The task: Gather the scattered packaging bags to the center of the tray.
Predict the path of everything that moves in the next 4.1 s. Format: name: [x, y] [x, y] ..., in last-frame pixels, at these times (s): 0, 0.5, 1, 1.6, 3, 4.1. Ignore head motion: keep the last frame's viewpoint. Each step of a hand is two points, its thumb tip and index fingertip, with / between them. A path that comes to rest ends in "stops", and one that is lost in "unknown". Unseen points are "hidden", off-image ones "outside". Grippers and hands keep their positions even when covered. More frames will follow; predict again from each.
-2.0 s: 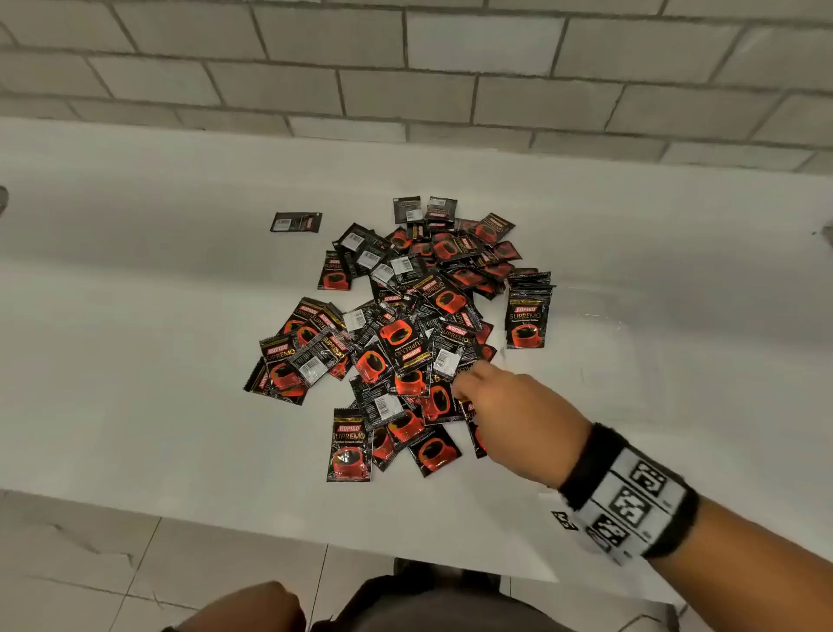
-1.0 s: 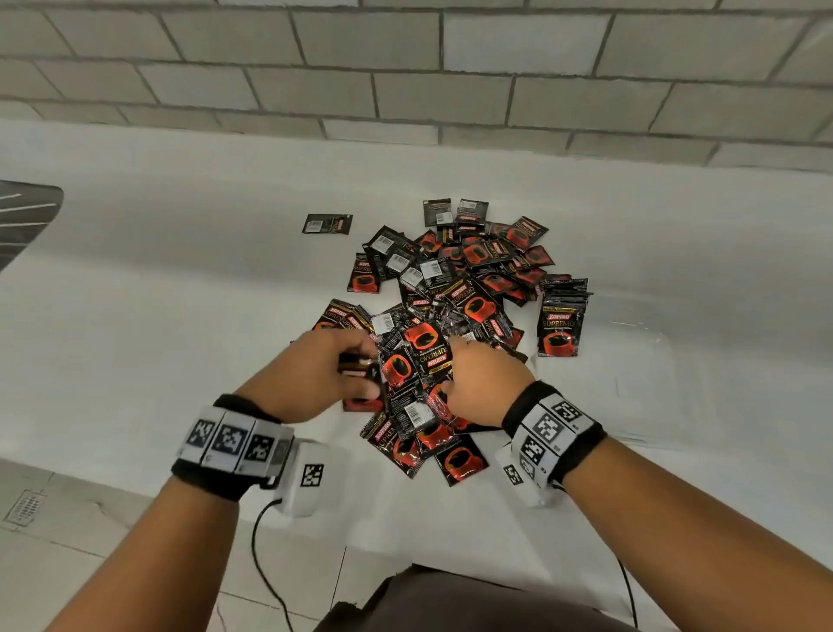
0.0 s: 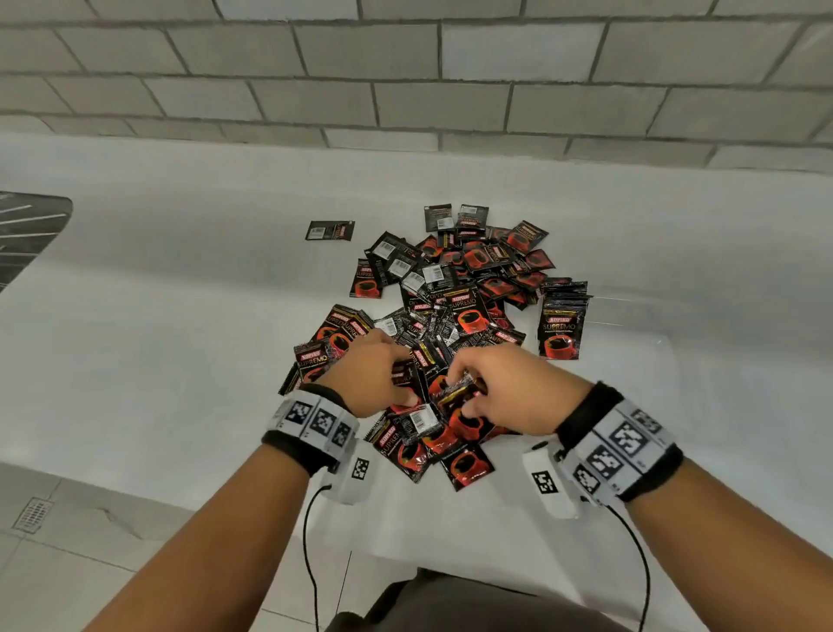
small bunch of coffee sachets: [458, 390] [452, 383] [452, 385] [554, 295] [653, 392] [653, 392]
left hand: [416, 402]/[408, 367] [403, 385]/[398, 360] [409, 448]/[414, 412] [416, 378]/[407, 306] [447, 372]/[457, 322] [415, 410]/[439, 321]
right hand: [462, 407]/[448, 379] [465, 400]/[459, 377] [450, 386]/[441, 362] [555, 289]/[561, 273] [636, 347]/[629, 314] [480, 411]/[465, 341]

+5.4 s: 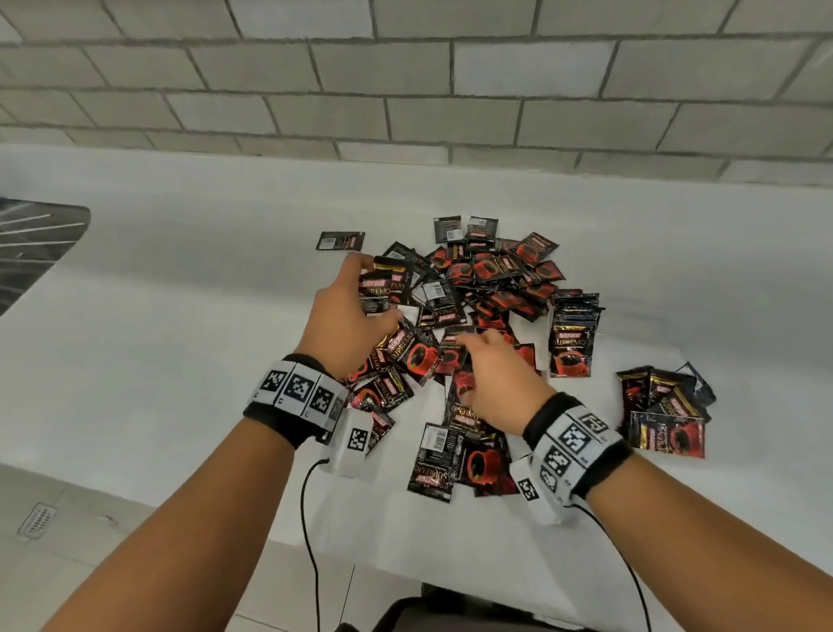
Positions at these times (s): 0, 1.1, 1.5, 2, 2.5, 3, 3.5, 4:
pile of black and red coffee sachets: [456, 326] [450, 315] [464, 305] stops
bunch of coffee sachets: [383, 289] [361, 349] [384, 332] [463, 284] [661, 340] [663, 374] [629, 393] hidden
bunch of coffee sachets: hidden [433, 360] [458, 343] [673, 326] [691, 406] hidden hidden hidden
left hand: [399, 307]/[377, 270] [357, 385]/[354, 342] [378, 359]/[377, 323] [466, 307]/[462, 269] [653, 349]/[644, 305] [622, 375]/[637, 321] [557, 360]/[600, 344] [562, 355]/[564, 331]
right hand: [467, 394]/[455, 335] [439, 371]/[441, 332] [461, 338]/[464, 298] [685, 322]/[697, 308] [715, 394]/[726, 353] [677, 395]/[669, 347] [642, 421]/[642, 383] [595, 404]/[559, 395]

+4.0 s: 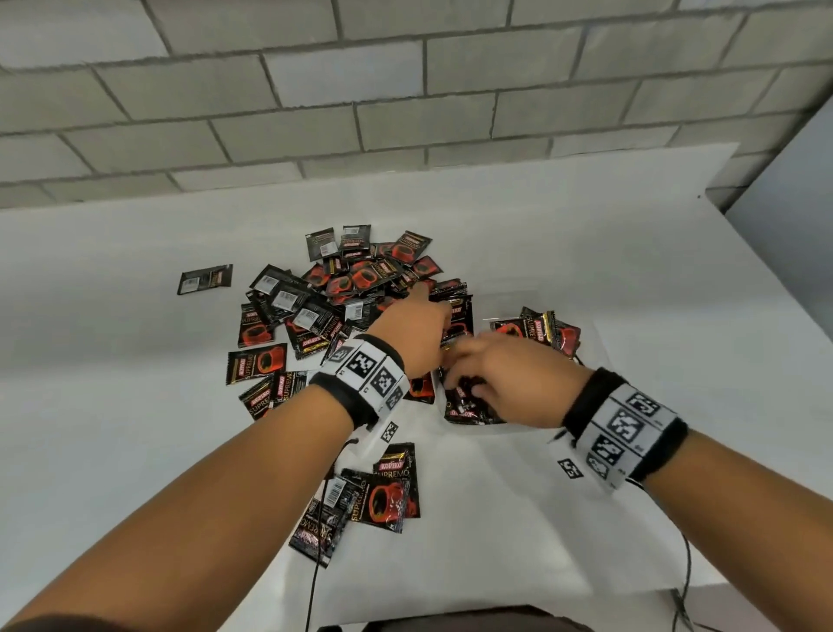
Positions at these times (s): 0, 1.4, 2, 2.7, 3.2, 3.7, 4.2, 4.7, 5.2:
bunch of coffee sachets: hidden [320, 512] [324, 473] [304, 405] [316, 427] [285, 385] [354, 362] [348, 353] [525, 304]
small bunch of coffee sachets: hidden [387, 492] [393, 485] [391, 484] [400, 497] [366, 424] [363, 436] [479, 325] [557, 346]
left hand: [444, 350]/[442, 325] [360, 484]/[374, 427] [314, 519]/[337, 421] [313, 410]/[307, 378] [318, 442]/[320, 408] [296, 399]/[291, 375] [338, 396]/[371, 327] [345, 375]/[348, 325] [518, 322]/[515, 286]
right hand: [479, 391]/[446, 391] [464, 398]/[465, 401] [401, 478]/[402, 444] [421, 483]/[397, 447] [416, 534]/[399, 456] [387, 430]/[380, 411] [391, 441]/[376, 409] [478, 364]/[494, 320] [553, 378]/[565, 320]

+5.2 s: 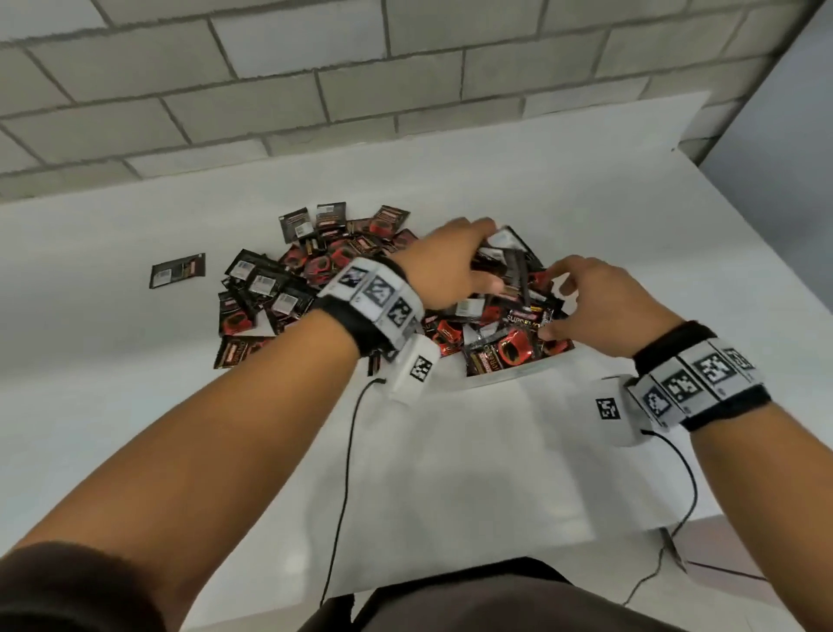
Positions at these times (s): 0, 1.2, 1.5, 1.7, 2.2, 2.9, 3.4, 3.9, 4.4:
black coffee sachet with barcode: [177, 270] [177, 270] [177, 270] [177, 270] [177, 270] [177, 270] [251, 291] hidden hidden
pile of black and red coffee sachets: [319, 267] [334, 285] [334, 287] [348, 296] [328, 349] [321, 353] [316, 356] [322, 355] [330, 365]
bunch of coffee sachets: hidden hidden hidden hidden hidden [364, 379] [364, 381] [342, 367] [373, 284]
left hand: [500, 285]/[495, 249] [322, 351]/[323, 300] [320, 245]/[307, 214] [386, 251]/[378, 212] [371, 349]/[383, 306] [318, 284]/[320, 271] [274, 295]/[261, 272] [291, 374]/[292, 318] [312, 357]/[304, 322]
right hand: [539, 338]/[547, 280] [366, 398]/[368, 355] [361, 394]/[355, 366] [369, 395]/[366, 362] [361, 365]/[364, 331] [367, 389]/[362, 362] [368, 411]/[367, 360] [353, 383]/[326, 356] [388, 302]/[361, 271]

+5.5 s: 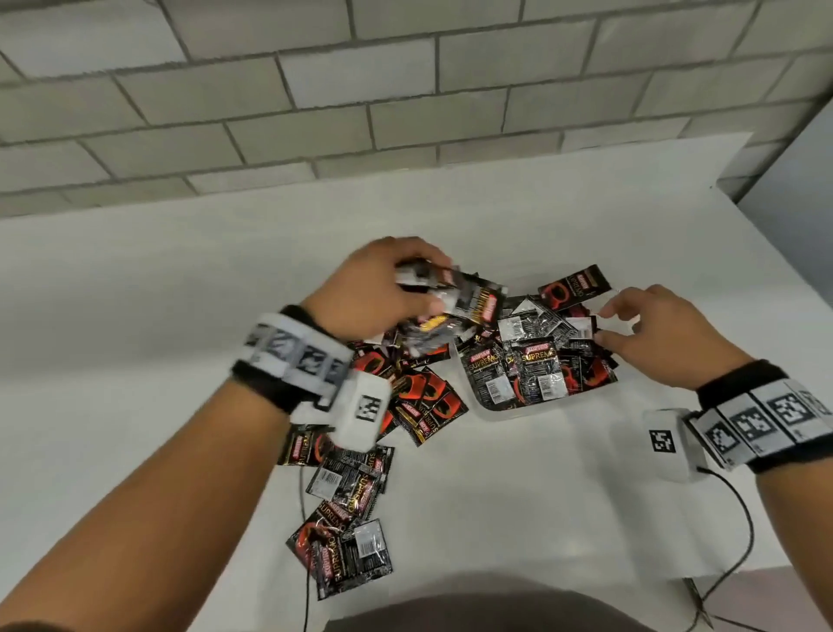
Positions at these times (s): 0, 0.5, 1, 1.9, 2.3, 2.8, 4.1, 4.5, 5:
pile of black and red coffee sachets: [397, 391] [397, 391] [397, 391] [397, 391] [397, 391] [374, 329] [377, 335] [385, 327] [385, 327]
bunch of coffee sachets: [449, 302] [553, 346] hidden hidden hidden hidden hidden hidden hidden
bunch of coffee sachets: [349, 480] [349, 480] [350, 487] [345, 425] [290, 363] [355, 345] [348, 413] [297, 431] [364, 502]
small bunch of coffee sachets: hidden hidden hidden hidden hidden hidden hidden [371, 370] [367, 426]
black and red coffee sachet: hidden hidden hidden [310, 502] [310, 502] [310, 502] [310, 502] [310, 502] [259, 608]
left hand: [436, 311]/[447, 268] [528, 354]/[554, 270] [344, 557]/[338, 411] [317, 468]/[320, 441] [281, 389]/[279, 381] [344, 369]/[348, 322] [338, 449]/[331, 380] [286, 466]/[292, 430] [331, 506]/[332, 480]
right hand: [592, 337]/[599, 317] [630, 350]/[613, 327] [480, 348]/[469, 337] [385, 432]/[367, 395] [377, 410]/[383, 380] [379, 365]/[389, 336] [380, 418]/[392, 372] [387, 387]/[382, 363] [387, 439]/[379, 403]

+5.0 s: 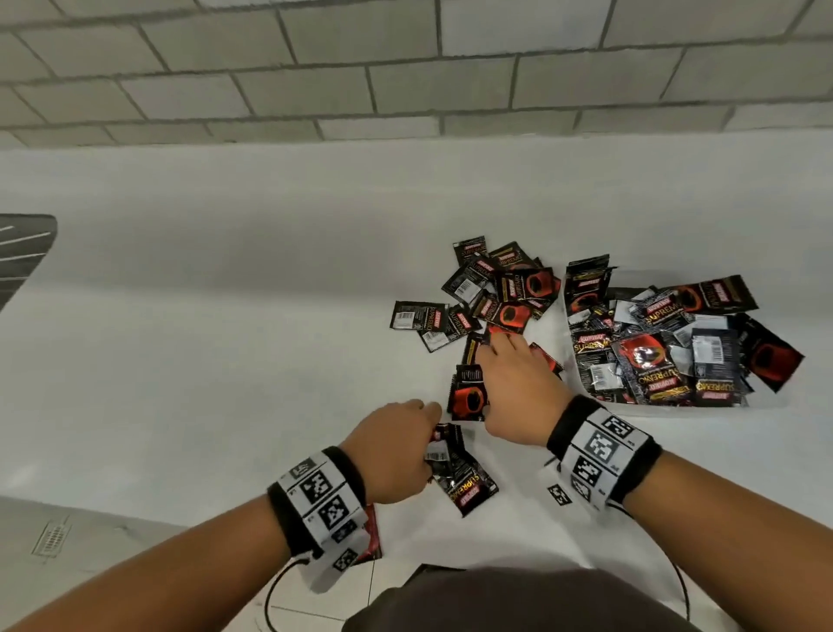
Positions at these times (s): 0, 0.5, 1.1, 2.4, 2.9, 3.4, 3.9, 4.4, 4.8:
pile of black and red coffee sachets: [495, 302] [495, 302] [495, 302] [495, 302] [495, 302] [495, 302] [517, 308] [516, 342] [496, 366]
bunch of coffee sachets: [453, 463] [372, 359] [399, 333] [429, 330] [704, 289] [685, 335] [667, 350] stops
small bunch of coffee sachets: [469, 391] [396, 417] [444, 451] [711, 312] hidden hidden hidden hidden hidden
black and red coffee sachet: [368, 534] [340, 541] [449, 474] hidden hidden hidden hidden hidden hidden
left hand: [428, 459]/[430, 435] [373, 387]/[385, 361] [409, 347]/[404, 318] [438, 355]/[448, 329] [703, 331]/[676, 256] [700, 307]/[684, 229] [504, 313]/[513, 242] [518, 383]/[540, 337] [472, 382]/[489, 296]
right hand: [488, 407]/[482, 371] [413, 426]/[391, 405] [454, 458]/[449, 439] [710, 335]/[722, 297] [731, 335]/[755, 317] [737, 312]/[735, 289] [540, 385]/[539, 374] [541, 449]/[517, 417] [516, 398]/[513, 368]

